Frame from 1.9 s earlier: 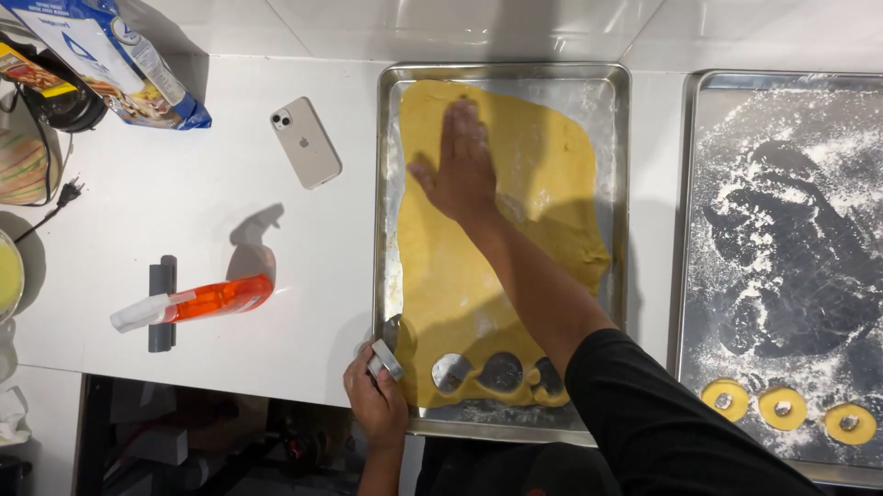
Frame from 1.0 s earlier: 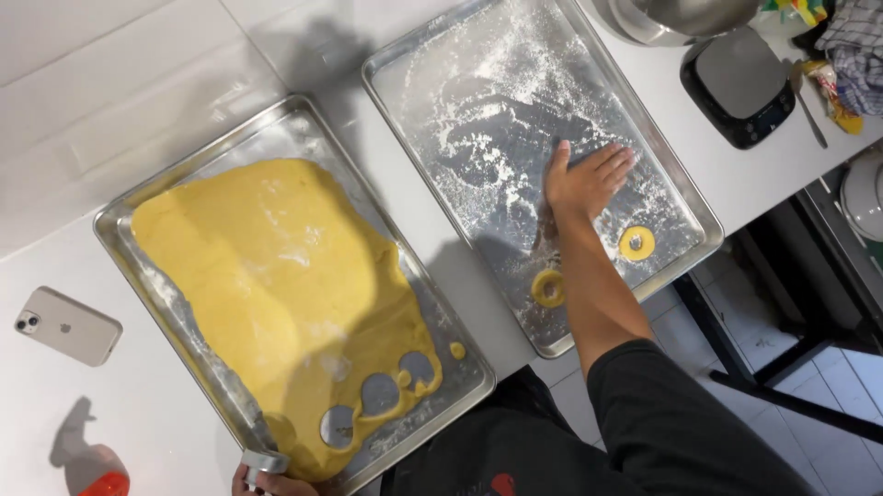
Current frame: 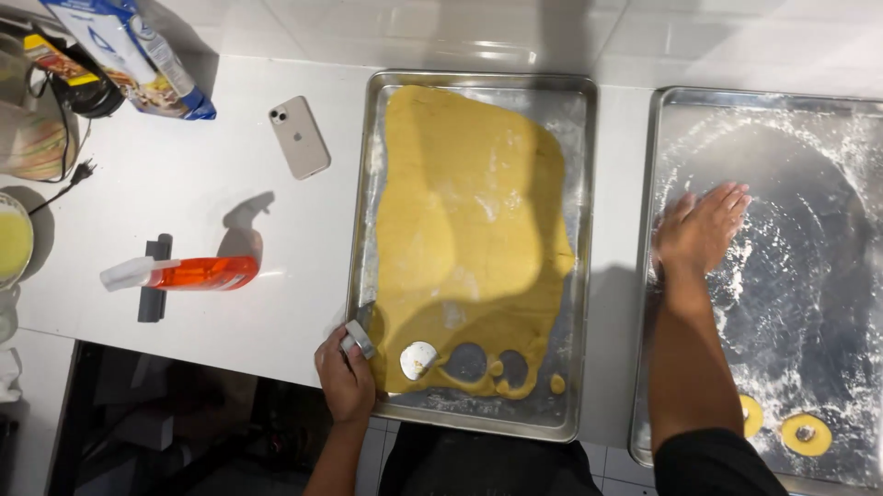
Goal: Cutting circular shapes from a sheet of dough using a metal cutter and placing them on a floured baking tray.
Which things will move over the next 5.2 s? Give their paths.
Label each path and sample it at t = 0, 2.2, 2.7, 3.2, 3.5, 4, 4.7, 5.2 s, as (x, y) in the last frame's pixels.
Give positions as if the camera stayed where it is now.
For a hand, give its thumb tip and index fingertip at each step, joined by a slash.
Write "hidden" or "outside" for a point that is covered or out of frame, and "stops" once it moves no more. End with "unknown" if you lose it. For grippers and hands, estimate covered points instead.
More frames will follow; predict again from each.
round metal dough cutter: (359, 339) hidden (385, 332) (448, 363) (511, 355) (392, 313) stops
right hand: (695, 195)/(737, 185) (513, 295)/(564, 264) (541, 281)/(572, 257) (439, 376)/(461, 353) (512, 367)/(516, 365) (378, 327)/(395, 303) (384, 322)/(392, 306) (385, 322)/(390, 303)

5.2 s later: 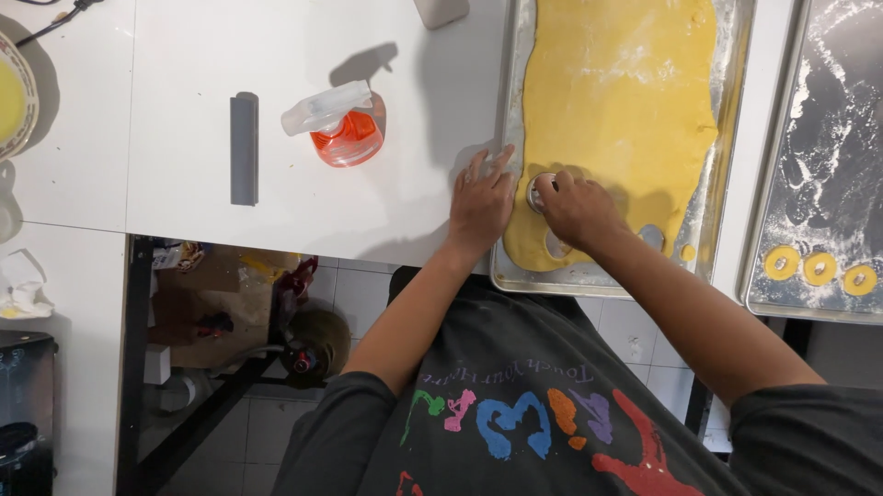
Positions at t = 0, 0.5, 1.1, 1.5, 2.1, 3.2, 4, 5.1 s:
round metal dough cutter: (545, 192) (544, 192) (542, 193) (541, 191) (560, 191) (628, 178) stops
yellow dough ring: hidden hidden hidden hidden hidden (540, 190) (551, 194) (593, 211)
left hand: (509, 185)/(506, 184) (513, 190)/(510, 189) (518, 199)/(520, 175) (518, 193)/(524, 169) (517, 191)/(522, 174) (528, 195)/(523, 188) (530, 191)/(546, 172) (588, 213)/(586, 191)
right hand: (545, 204)/(551, 184) (539, 205)/(549, 190) (543, 206)/(552, 189) (544, 202)/(552, 191) (554, 205)/(570, 177) (552, 195)/(553, 187) (567, 189)/(563, 182) (607, 214)/(613, 193)

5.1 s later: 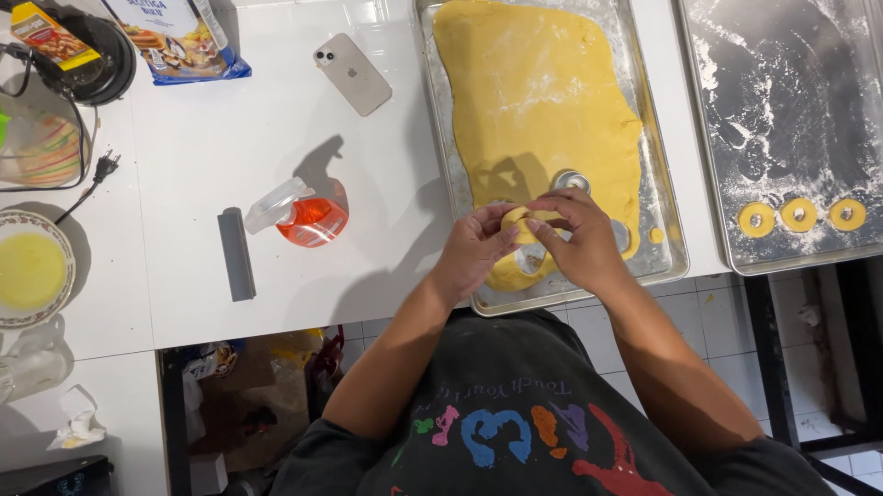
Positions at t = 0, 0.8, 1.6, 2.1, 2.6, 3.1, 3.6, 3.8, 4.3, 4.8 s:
round metal dough cutter: (570, 186) (570, 186) (570, 186) (570, 186) (570, 186) (570, 186) (570, 186) (565, 189) (554, 194) (535, 209)
yellow dough ring: (521, 225) (522, 238) (671, 238) (765, 178) (738, 182) stops
left hand: (520, 227)/(518, 208) (531, 248)/(527, 216) (711, 230)/(700, 208) (788, 164)/(771, 159) (749, 182)/(744, 171) (749, 174)/(750, 167) (575, 231)/(572, 225) (517, 242)/(509, 232) (506, 225)/(499, 189) (482, 214)/(478, 186)
right hand: (529, 224)/(528, 205) (562, 216)/(562, 211) (715, 231)/(701, 223) (786, 179)/(785, 152) (776, 176)/(755, 168) (777, 174)/(757, 163) (686, 191)/(685, 164) (590, 207)/(580, 173) (560, 208)/(550, 178) (539, 221)/(530, 195)

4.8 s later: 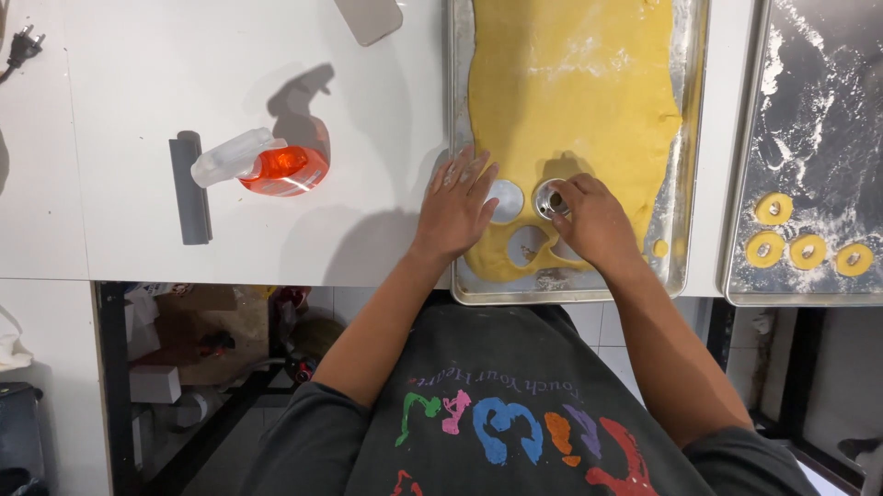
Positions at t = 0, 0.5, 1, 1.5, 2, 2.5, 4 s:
round metal dough cutter: (552, 198) (551, 199) (554, 197) (554, 199) (551, 199) (624, 164) (628, 165)
left hand: (495, 199)/(497, 166) (482, 195)/(477, 163) (455, 200)/(446, 171) (451, 198)/(441, 170) (447, 199)/(436, 173) (485, 197)/(480, 171) (521, 189)/(527, 177)
right hand: (556, 218)/(553, 186) (556, 213)/(554, 188) (558, 214)/(562, 194) (557, 216)/(560, 197) (556, 217)/(562, 190) (625, 181)/(637, 143) (558, 203)/(564, 198)

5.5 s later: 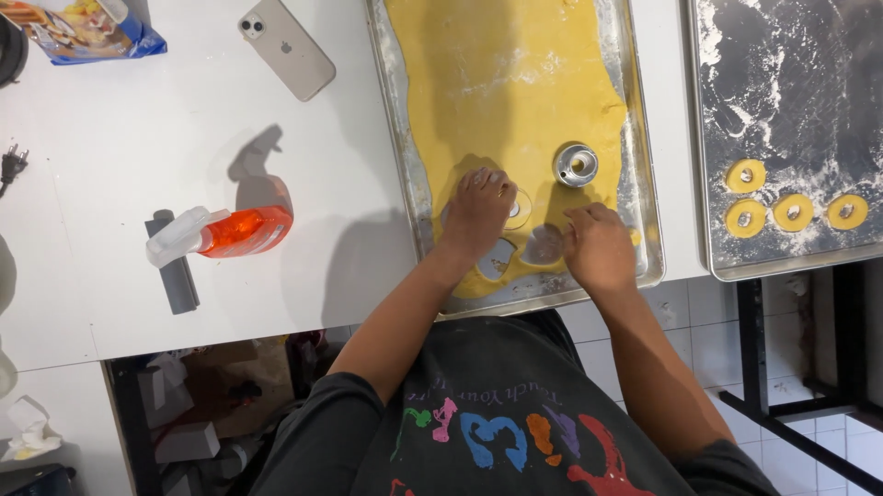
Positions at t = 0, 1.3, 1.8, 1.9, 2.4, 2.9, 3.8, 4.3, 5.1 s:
yellow dough ring: (515, 209) (514, 206) (502, 208) (496, 209) (512, 210) (529, 222) (793, 201) (831, 158) (821, 157)
left hand: (508, 200)/(508, 189) (511, 193)/(506, 191) (485, 198)/(488, 183) (491, 208)/(494, 192) (501, 214)/(500, 206) (531, 229)/(519, 200) (793, 191)/(771, 186) (801, 143)/(790, 134) (806, 148)/(802, 139)
right hand: (572, 229)/(567, 217) (539, 201)/(527, 189) (508, 206)/(508, 198) (506, 215)/(508, 207) (516, 217)/(514, 207) (537, 228)/(533, 206) (813, 193)/(807, 176) (856, 158)/(847, 148) (861, 148)/(828, 142)

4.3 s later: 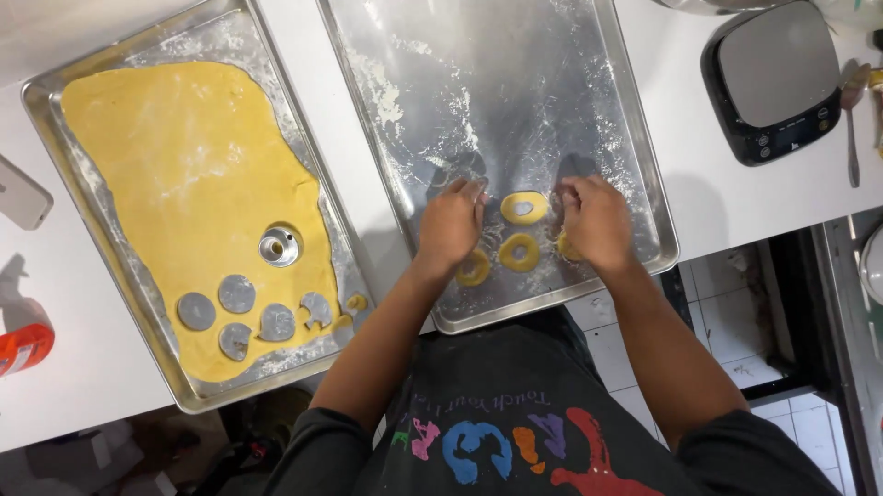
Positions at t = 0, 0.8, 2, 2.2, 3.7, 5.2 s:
left hand: (483, 200)/(484, 187) (493, 202)/(499, 189) (504, 225)/(511, 195) (504, 222)/(512, 195) (407, 274)/(415, 257) (152, 364)/(155, 353)
right hand: (567, 198)/(562, 187) (545, 195)/(519, 191) (531, 229)/(519, 194) (522, 226)/(518, 197) (610, 252)/(594, 228) (274, 266)/(268, 240)

